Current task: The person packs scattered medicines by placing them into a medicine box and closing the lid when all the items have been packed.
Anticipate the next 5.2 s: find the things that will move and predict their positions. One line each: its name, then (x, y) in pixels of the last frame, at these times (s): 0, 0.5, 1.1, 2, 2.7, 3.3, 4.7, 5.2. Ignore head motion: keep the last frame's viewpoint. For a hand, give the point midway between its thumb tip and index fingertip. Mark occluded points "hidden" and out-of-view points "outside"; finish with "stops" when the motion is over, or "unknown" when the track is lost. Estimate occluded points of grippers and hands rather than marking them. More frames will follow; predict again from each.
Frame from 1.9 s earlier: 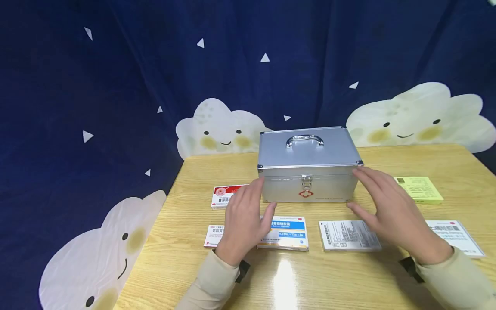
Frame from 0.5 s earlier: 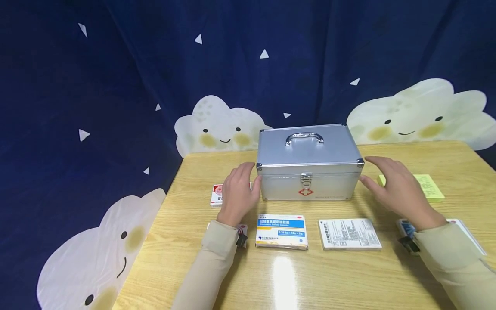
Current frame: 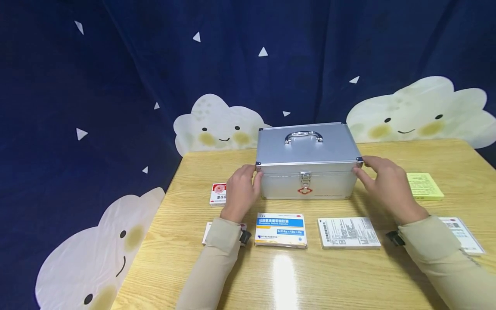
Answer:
silver metal medicine case with hinged lid: (308, 160) (308, 160) (308, 160) (307, 160) (308, 160) (308, 159) (307, 152) (306, 150)
left hand: (262, 170) (263, 170) (263, 171) (262, 170) (260, 163) (259, 155) (256, 129) (256, 125)
right hand: (359, 164) (357, 169) (358, 168) (360, 169) (361, 160) (361, 151) (362, 120) (362, 116)

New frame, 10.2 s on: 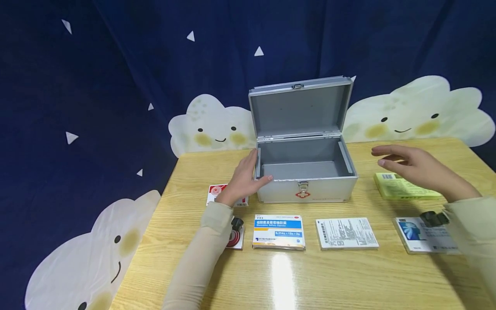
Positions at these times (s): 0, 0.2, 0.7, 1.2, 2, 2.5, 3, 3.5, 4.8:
right hand: (376, 156) (376, 159) (385, 167) (390, 168) (395, 174) (401, 177) (401, 175) (406, 173) (394, 176)

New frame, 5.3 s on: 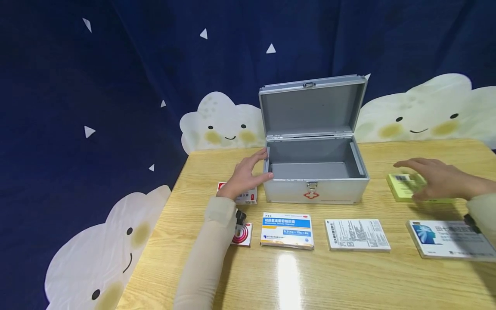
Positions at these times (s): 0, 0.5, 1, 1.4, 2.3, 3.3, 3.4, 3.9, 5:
yellow-green medicine carton: (416, 188) (416, 188) (417, 188) (418, 188) (417, 187) (418, 192) (420, 192) (422, 184) (422, 171)
right hand: (405, 184) (402, 189) (403, 191) (401, 191) (396, 191) (397, 190) (397, 190) (397, 179) (395, 167)

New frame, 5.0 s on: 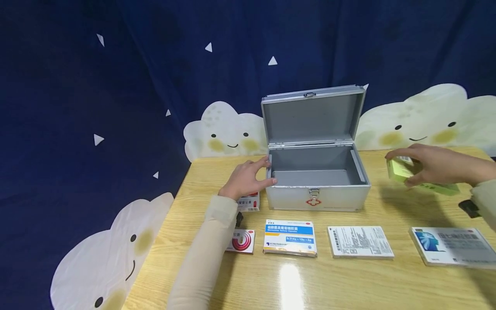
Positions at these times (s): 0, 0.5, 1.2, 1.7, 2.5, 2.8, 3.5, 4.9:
yellow-green medicine carton: (422, 177) (405, 165) (376, 157) (361, 153) (339, 155) (325, 157) (312, 159) (309, 168)
right hand: (395, 173) (378, 163) (352, 158) (338, 155) (318, 159) (307, 160) (293, 163) (293, 172)

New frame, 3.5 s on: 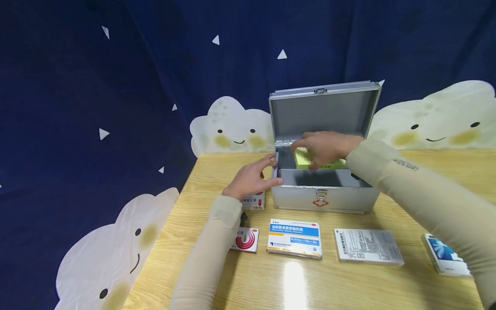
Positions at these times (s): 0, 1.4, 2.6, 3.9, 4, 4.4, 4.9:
yellow-green medicine carton: (321, 159) (317, 168) (325, 174) (334, 174) stops
right hand: (301, 162) (301, 171) (314, 176) (323, 175) stops

